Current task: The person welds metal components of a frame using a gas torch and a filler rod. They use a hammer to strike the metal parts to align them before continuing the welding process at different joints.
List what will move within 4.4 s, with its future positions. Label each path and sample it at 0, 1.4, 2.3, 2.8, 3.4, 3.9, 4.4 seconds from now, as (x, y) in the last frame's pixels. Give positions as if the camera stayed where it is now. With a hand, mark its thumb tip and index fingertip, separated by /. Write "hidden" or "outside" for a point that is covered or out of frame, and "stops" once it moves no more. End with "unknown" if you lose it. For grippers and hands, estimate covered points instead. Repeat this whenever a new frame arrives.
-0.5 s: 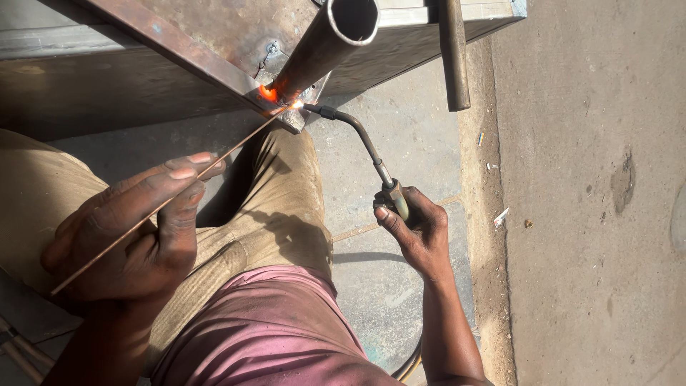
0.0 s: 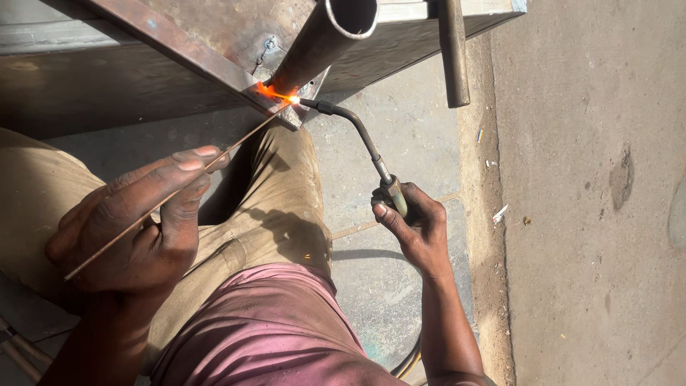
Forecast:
thin filler rod: (178, 191) (208, 192) (215, 188) (214, 192) (213, 191) (208, 187) (206, 185)
left hand: (206, 173)/(181, 160) (238, 179)/(215, 167) (248, 175)/(226, 162) (242, 179)/(224, 166) (242, 177)/(224, 164) (237, 173)/(213, 159) (236, 170)/(211, 156)

